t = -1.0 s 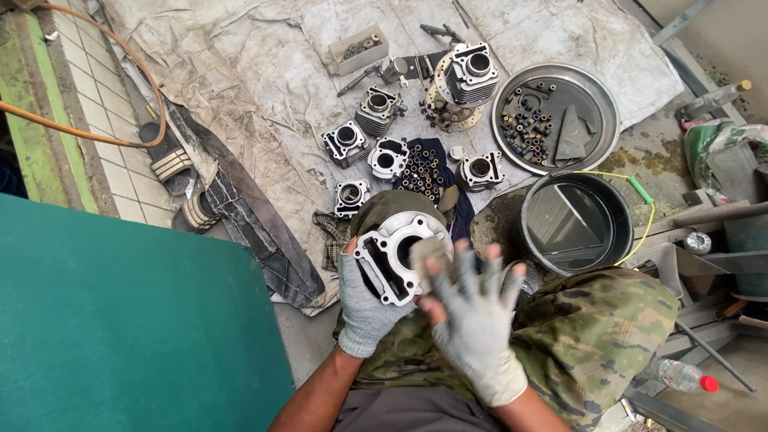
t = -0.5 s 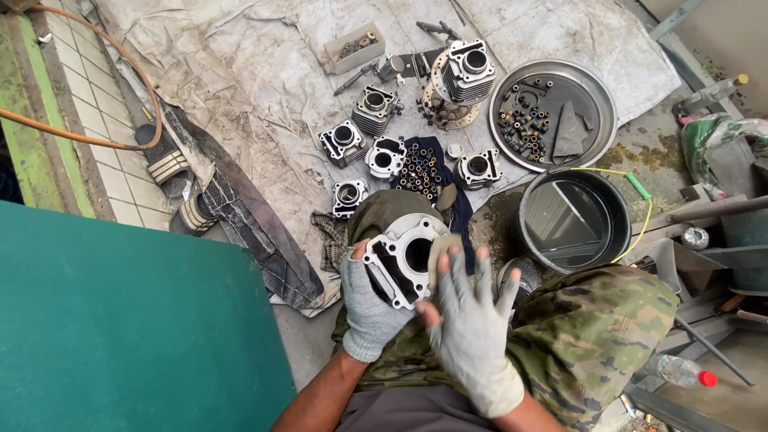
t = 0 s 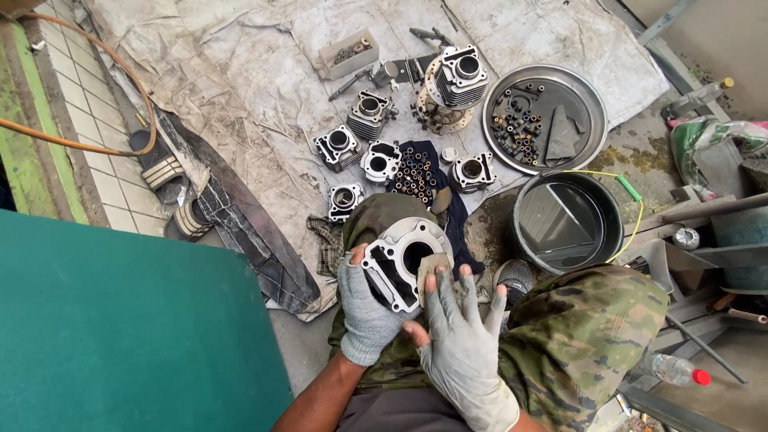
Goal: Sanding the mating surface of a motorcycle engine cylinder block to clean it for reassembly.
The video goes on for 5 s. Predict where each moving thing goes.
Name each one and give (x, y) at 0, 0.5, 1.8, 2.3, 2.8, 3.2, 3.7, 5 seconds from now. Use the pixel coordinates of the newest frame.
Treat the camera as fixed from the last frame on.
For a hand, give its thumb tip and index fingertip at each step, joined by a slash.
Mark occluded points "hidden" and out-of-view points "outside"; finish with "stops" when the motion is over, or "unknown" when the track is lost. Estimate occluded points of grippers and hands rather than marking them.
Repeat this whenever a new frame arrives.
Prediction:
silver engine cylinder block: (404, 262) (401, 260) (412, 261) (411, 259) (410, 258) (409, 259) (409, 257) (428, 253)
small piece of sandpaper: (433, 271) (426, 256) (401, 277) (397, 263) (378, 276) (385, 285) (385, 285) hidden
left hand: (419, 289)/(361, 250) (422, 293)/(355, 248) (406, 293)/(367, 249) (401, 284)/(367, 247) (377, 272)/(366, 245) (388, 277)/(365, 245) (385, 278)/(363, 244) (379, 249)/(384, 236)
right hand: (403, 325)/(429, 277) (407, 310)/(425, 261) (392, 309)/(402, 265) (397, 285)/(397, 274) (378, 300)/(381, 283) (391, 317)/(386, 288) (397, 328)/(385, 287) (401, 308)/(400, 269)

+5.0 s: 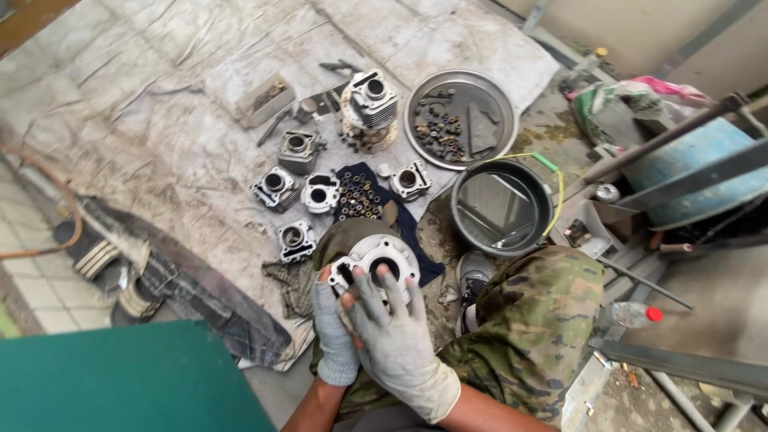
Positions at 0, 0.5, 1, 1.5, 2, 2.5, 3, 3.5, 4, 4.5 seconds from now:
silver engine cylinder block: (374, 270) (357, 274) (347, 286) (340, 288) (346, 281) (352, 277) (347, 281) (333, 288) (303, 296) (256, 336)
small piece of sandpaper: hidden hidden (354, 284) (343, 257) (320, 293) (327, 298) (334, 304) (342, 309) (427, 242) (416, 268)
left hand: (325, 279)/(330, 265) (315, 297)/(309, 275) (363, 309)/(295, 283) (347, 304)/(300, 284) (333, 310)/(299, 281) (317, 301)/(310, 280) (304, 302)/(302, 279) (352, 312)/(282, 289) (339, 324)/(248, 300) (301, 354)/(202, 354)
right hand: (356, 331)/(343, 294) (334, 334)/(317, 301) (370, 305)/(352, 278) (335, 291)/(322, 260) (327, 326)/(313, 295) (308, 351)/(303, 302) (331, 349)/(306, 318) (349, 335)/(336, 300) (425, 240)/(425, 225) (418, 263)/(418, 257)

